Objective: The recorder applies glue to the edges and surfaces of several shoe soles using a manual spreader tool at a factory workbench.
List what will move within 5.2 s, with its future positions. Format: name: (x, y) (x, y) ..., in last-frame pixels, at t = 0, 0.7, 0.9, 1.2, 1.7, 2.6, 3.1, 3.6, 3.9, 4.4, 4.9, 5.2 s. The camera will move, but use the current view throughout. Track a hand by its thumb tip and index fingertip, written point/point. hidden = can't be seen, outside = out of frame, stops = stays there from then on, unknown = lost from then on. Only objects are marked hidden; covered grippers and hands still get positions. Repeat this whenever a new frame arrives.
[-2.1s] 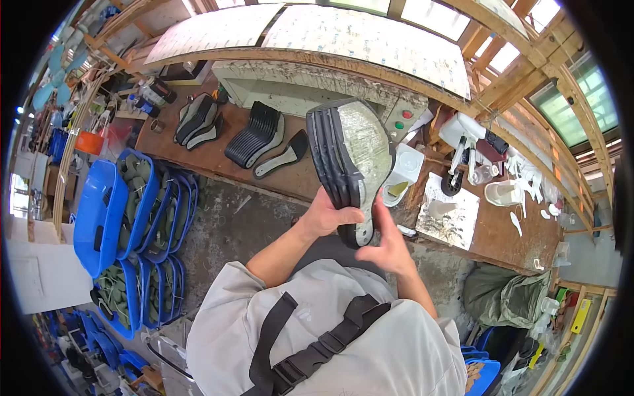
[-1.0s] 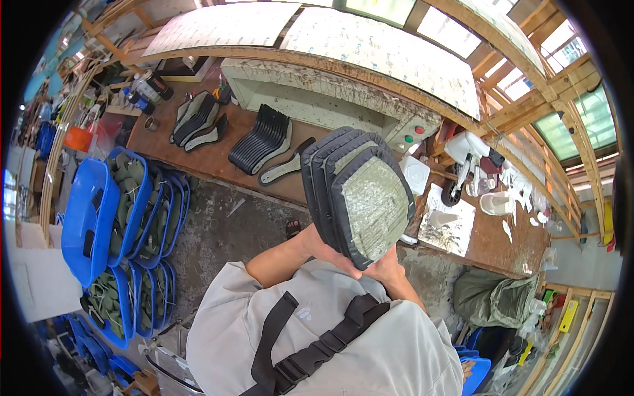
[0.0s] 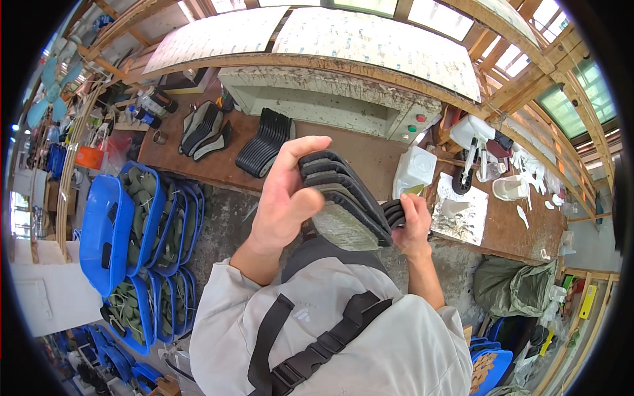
short stack of grey, black-rimmed soles: (349, 201) (342, 149) (339, 152) (346, 162) (351, 180) (328, 161) (336, 162) (343, 162) (342, 162) (339, 164) stops
left hand: (319, 195)/(327, 145) (340, 232)/(364, 163) (351, 226)/(366, 172) (359, 246)/(370, 209) (353, 255)/(375, 210) (285, 163)/(350, 139) (280, 178)/(364, 152) (307, 172)/(369, 140) (314, 182)/(367, 143) (314, 195)/(369, 150) (304, 208)/(371, 170) (302, 210)/(369, 171)
right hand: (388, 219)/(402, 195) (355, 223)/(375, 177) (344, 229)/(361, 183) (345, 234)/(354, 200) (341, 248)/(347, 214) (350, 296)/(363, 204) (356, 298)/(361, 215) (359, 290)/(370, 211) (359, 287)/(373, 212) (355, 293)/(366, 214) (349, 293)/(365, 224) (346, 294)/(362, 226)

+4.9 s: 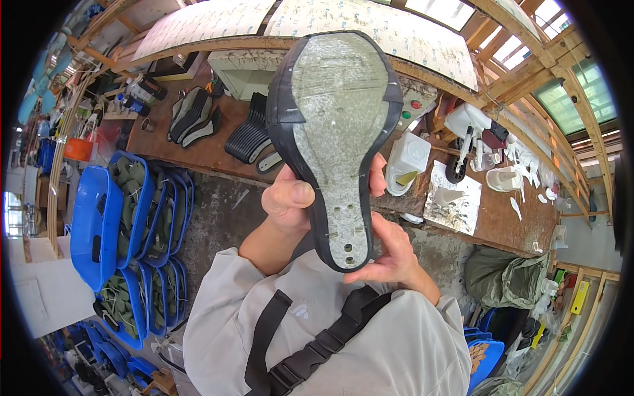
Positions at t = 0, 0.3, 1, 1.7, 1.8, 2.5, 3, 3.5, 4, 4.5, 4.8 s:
short stack of grey, black-rimmed soles: (337, 147) (333, 149) (332, 151) (341, 149) (340, 149) (342, 156) (338, 155) (344, 158) (337, 161) (335, 166) (334, 166)
left hand: (298, 189)/(370, 151) (296, 192)/(367, 152) (298, 206)/(363, 146) (306, 191)/(371, 154) (307, 193)/(370, 152) (311, 165)/(369, 131) (303, 165)/(365, 133) (312, 171)/(369, 138) (295, 186)/(366, 145) (285, 157)/(363, 133) (283, 152)/(361, 133)

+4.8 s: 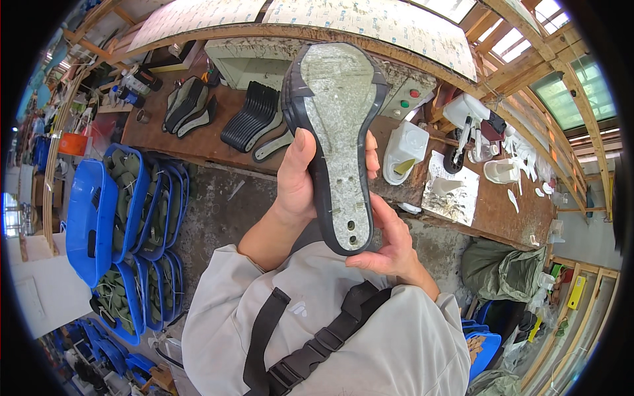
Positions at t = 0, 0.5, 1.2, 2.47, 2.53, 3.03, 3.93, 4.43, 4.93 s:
short stack of grey, black-rimmed soles: (338, 144) (347, 136) (315, 139) (311, 129) stops
tall stack of black soles: (252, 118) (252, 118) (252, 118) (252, 118) (252, 118) (252, 118) (252, 118) (258, 112) (261, 107)
worn metal chair: hidden hidden (197, 344) (197, 344) (197, 344) (208, 342) (198, 318) (171, 270) (171, 270)
left hand: (284, 129)/(363, 114) (297, 122)/(369, 115) (316, 186)/(309, 183) (308, 257)/(307, 246) (292, 249)/(286, 237) (201, 369)/(205, 380) (159, 267)/(158, 275) (254, 133)/(228, 114) (259, 129)/(249, 95)
right hand: (343, 267)/(366, 190) (349, 262)/(372, 186) (327, 177)/(335, 160) (343, 234)/(343, 224) (337, 235)/(339, 230) (321, 230)/(325, 231) (331, 229)/(335, 222) (313, 195)/(315, 191) (320, 165)/(322, 163)

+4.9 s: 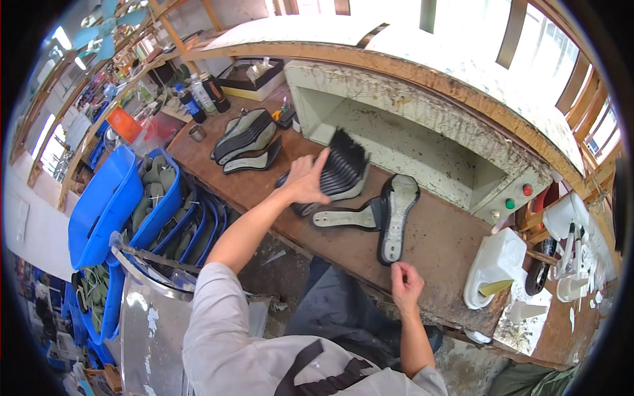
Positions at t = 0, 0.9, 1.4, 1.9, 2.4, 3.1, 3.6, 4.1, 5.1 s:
short stack of grey, black-rimmed soles: (396, 217) (396, 217) (396, 217) (396, 217) (396, 217) (390, 203) (383, 193) (376, 208) (376, 208)
tall stack of black soles: (337, 171) (355, 149) stops
loose stack of black and grey soles: (244, 135) (254, 137) (251, 137) (258, 134) (276, 161) (278, 178) stops
grey sole with black toe: (351, 218) (351, 218) (351, 218) (351, 218) (351, 218) (339, 211) (328, 193) (337, 202) (337, 202)
white plastic glue dispenser: (495, 266) (495, 266) (495, 266) (495, 266) (495, 266) (495, 266) (493, 270) (482, 289) (471, 324)
yellow glue brush: (495, 287) (495, 287) (495, 287) (495, 287) (495, 287) (495, 287) (495, 287) (473, 302) (495, 310)
left hand: (327, 199)/(327, 150) (240, 130)/(228, 135) (253, 174)/(238, 133) (247, 157)/(237, 129) (266, 189)/(251, 163) (395, 231)/(375, 196) (375, 221)/(362, 188) (472, 285)/(500, 250) (469, 308)/(472, 271)
right hand: (392, 269)/(394, 267) (391, 277)/(400, 274) (390, 277)/(400, 275) (387, 278)/(396, 276) (376, 271)/(386, 271) (486, 299)/(508, 298) (490, 254)/(518, 248) (485, 299)/(499, 291) (493, 310)/(506, 297)

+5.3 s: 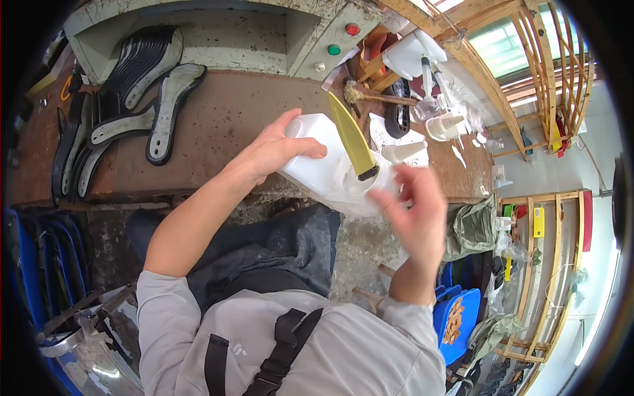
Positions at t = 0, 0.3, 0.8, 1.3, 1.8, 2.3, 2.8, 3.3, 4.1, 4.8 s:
short stack of grey, black-rimmed soles: (170, 111) (170, 111) (170, 111) (170, 111) (170, 111) (182, 95) (172, 114) stops
grey sole with black rim: hidden hidden hidden hidden hidden hidden hidden hidden (213, 140) (266, 174)
white plastic glue dispenser: (332, 164) (340, 152) (348, 152) (330, 138) (335, 134) (335, 134) (332, 132) (327, 127) stops
yellow glue brush: (353, 137) (353, 135) (333, 162) (310, 159) (322, 163) (357, 170) (351, 170) (334, 193) (349, 168) (348, 176)
left hand: (320, 151)/(301, 117) (322, 143)/(293, 102) (333, 141)/(306, 97) (326, 139)/(354, 103) (278, 106)/(264, 72) (184, 126)/(160, 106) (320, 147)/(320, 87) (203, 109)/(179, 87) (199, 138)/(221, 127) (226, 234)/(280, 208)
right hand: (377, 186)/(401, 167) (364, 192)/(382, 183) (361, 187)/(366, 191) (359, 255)/(364, 255) (324, 168)/(331, 158) (360, 160)/(359, 158) (353, 170)/(351, 164) (339, 197)/(336, 182) (346, 171)/(345, 161) (351, 170)/(348, 166)

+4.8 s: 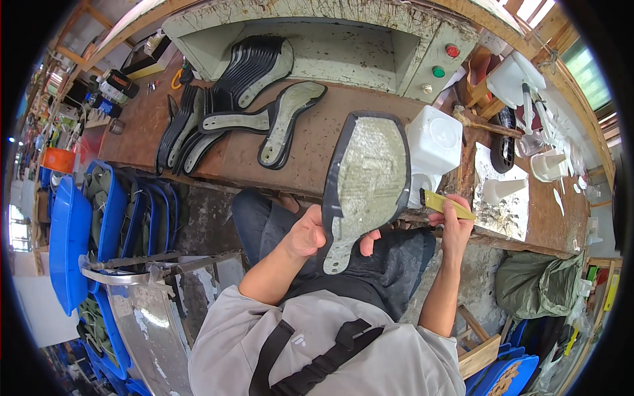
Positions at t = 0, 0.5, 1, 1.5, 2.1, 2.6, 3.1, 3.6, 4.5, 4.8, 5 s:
grey sole with black rim: (362, 190) (356, 189) (361, 190) (324, 172) (340, 207) (347, 208) (346, 203) (370, 218) (389, 255) (387, 253) (394, 255)
yellow glue brush: (446, 206) (447, 204) (447, 204) (452, 200) (440, 202) (434, 202) (435, 205) (475, 236) (477, 262) (470, 275) (492, 253)
left hand: (313, 235)/(369, 223) (312, 180)/(374, 173) (307, 174)/(378, 166) (361, 188)/(346, 152) (370, 214)/(354, 182) (364, 210)/(357, 189) (367, 206)/(354, 187) (387, 239)/(352, 225) (406, 277)/(367, 282) (404, 270)/(358, 277) (407, 268)/(365, 284)
right hand: (449, 201)/(447, 196) (450, 200)/(448, 194) (450, 200)/(448, 194) (448, 197)/(450, 189) (434, 201)/(436, 193) (430, 201)/(431, 196) (431, 203)/(432, 197) (473, 233)/(471, 219) (471, 261)/(488, 246) (458, 271)/(473, 256) (488, 249)/(504, 235)

